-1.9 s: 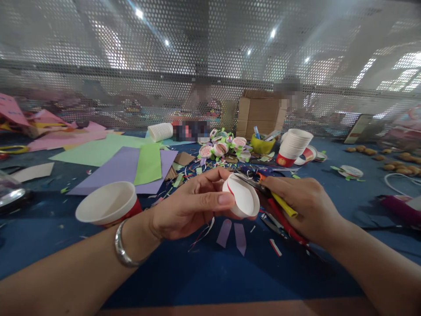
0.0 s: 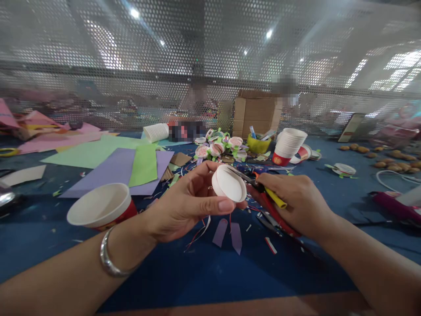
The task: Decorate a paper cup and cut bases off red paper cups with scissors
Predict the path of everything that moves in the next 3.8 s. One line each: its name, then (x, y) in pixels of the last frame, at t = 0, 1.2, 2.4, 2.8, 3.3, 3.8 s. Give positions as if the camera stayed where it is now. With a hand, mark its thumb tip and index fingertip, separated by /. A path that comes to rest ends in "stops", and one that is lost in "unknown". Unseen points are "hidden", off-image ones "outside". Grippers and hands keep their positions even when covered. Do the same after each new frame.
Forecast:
left hand: (236, 204)/(230, 178) (230, 192)/(228, 179) (228, 194)/(237, 186) (233, 195)/(228, 179) (231, 197)/(230, 180) (227, 191)/(231, 181)
right hand: (270, 192)/(257, 190) (264, 192)/(253, 190) (267, 195)/(253, 192) (261, 190)/(255, 190) (264, 193)/(253, 189) (267, 194)/(250, 188)

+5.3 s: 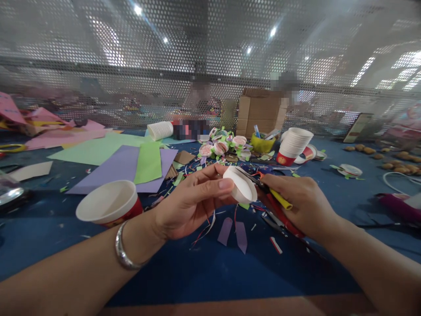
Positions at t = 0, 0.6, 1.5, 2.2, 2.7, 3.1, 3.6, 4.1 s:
white paper cup base: (241, 185) (239, 183) (240, 186) (240, 182) (243, 185) (231, 184) (227, 192) (219, 213)
red and yellow scissors: (269, 193) (267, 191) (268, 193) (268, 192) (267, 192) (283, 176) (275, 180) (271, 185)
left hand: (235, 183)/(236, 180) (233, 177)/(227, 172) (233, 179)/(232, 176) (231, 174)/(231, 174) (235, 175)/(236, 178) (235, 198)/(233, 166) (230, 202)/(224, 194) (215, 219)/(217, 212)
right hand: (275, 192)/(259, 189) (263, 190)/(258, 190) (271, 192)/(259, 190) (262, 189)/(263, 194) (264, 191)/(259, 192) (263, 173)/(283, 183) (257, 176)/(271, 183) (252, 181)/(274, 188)

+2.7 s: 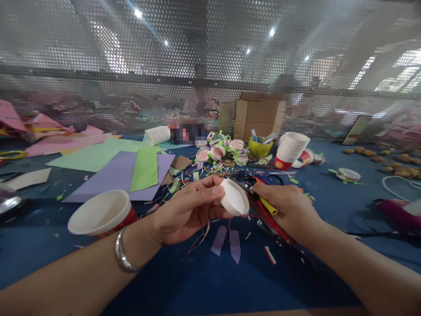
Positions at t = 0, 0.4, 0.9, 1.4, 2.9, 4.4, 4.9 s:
white paper cup base: (234, 197) (223, 192) (219, 200) (212, 224) (207, 220) stops
red and yellow scissors: (261, 201) (277, 186) (269, 189) (266, 193) hidden (259, 217) (249, 214)
red paper cup: (103, 215) (103, 215) (103, 215) (103, 215) (235, 200) (219, 161) (220, 161)
left hand: (225, 189)/(228, 189) (226, 211)/(226, 176) (223, 212)/(218, 204) (209, 230)/(210, 222) (256, 199)/(240, 150) (212, 176)/(204, 163) (216, 182)/(202, 162)
right hand: (258, 200)/(253, 201) (257, 182)/(277, 193) (251, 185)/(265, 192) (247, 190)/(268, 196) unknown

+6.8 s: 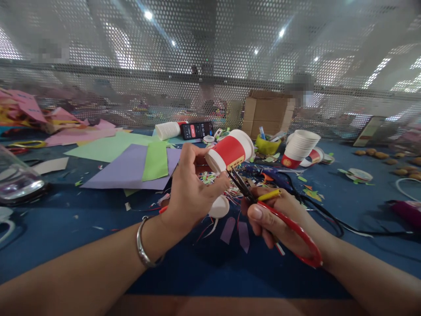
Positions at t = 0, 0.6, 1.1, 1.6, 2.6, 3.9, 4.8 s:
red and yellow scissors: (259, 203) (260, 203) (259, 205) (258, 204) (266, 196) hidden (264, 202)
red paper cup: (230, 152) (230, 149) (231, 152) (230, 150) (252, 165) (249, 159) (250, 163)
left hand: (226, 176)/(211, 158) (227, 176)/(209, 156) (229, 177)/(212, 159) (229, 177)/(211, 158) (244, 189)/(230, 168) (241, 176)/(225, 163) (244, 179)/(225, 173)
right hand: (240, 214)/(251, 221) (237, 220)/(247, 220) (233, 218)/(244, 218) (233, 214)/(242, 218) (246, 196)/(256, 220) unknown

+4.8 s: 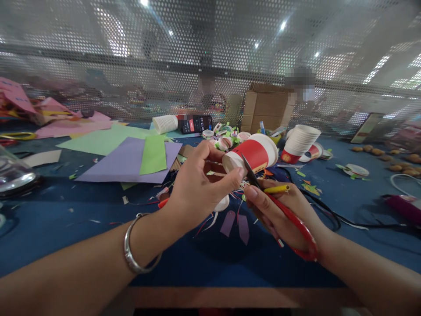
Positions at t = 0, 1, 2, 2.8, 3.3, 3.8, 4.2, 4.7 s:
left hand: (246, 171)/(226, 165) (236, 182)/(237, 172) (242, 171)/(227, 163) (238, 180)/(237, 167) (241, 182)/(240, 161) (244, 177)/(231, 163) (241, 185)/(235, 169) (235, 182)/(235, 174)
right hand: (239, 191)/(258, 214) (237, 199)/(252, 212) (236, 196)/(257, 215) (239, 196)/(256, 215) (239, 195)/(258, 213) (239, 195)/(260, 216) (239, 201)/(261, 221) (240, 195)/(257, 219)

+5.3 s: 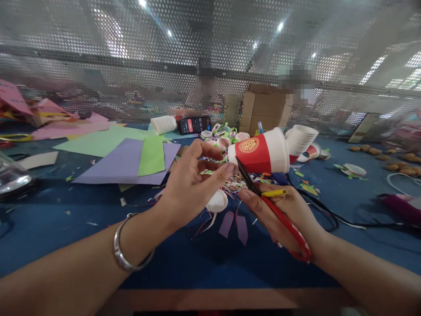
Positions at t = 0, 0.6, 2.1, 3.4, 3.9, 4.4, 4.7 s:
red paper cup: (259, 154) (252, 153) (250, 157) (252, 160) (253, 156) (250, 159) (249, 160)
left hand: (236, 165)/(221, 156) (237, 161)/(229, 154) (237, 181)/(239, 167) (242, 177)/(231, 166) (237, 181)/(238, 160) (242, 175)/(225, 163) (241, 180)/(229, 167)
right hand: (235, 193)/(259, 215) (237, 192)/(256, 214) (239, 195)/(256, 216) (239, 191)/(258, 222) (238, 194)/(259, 220) (235, 199)/(256, 219) (234, 205)/(256, 223)

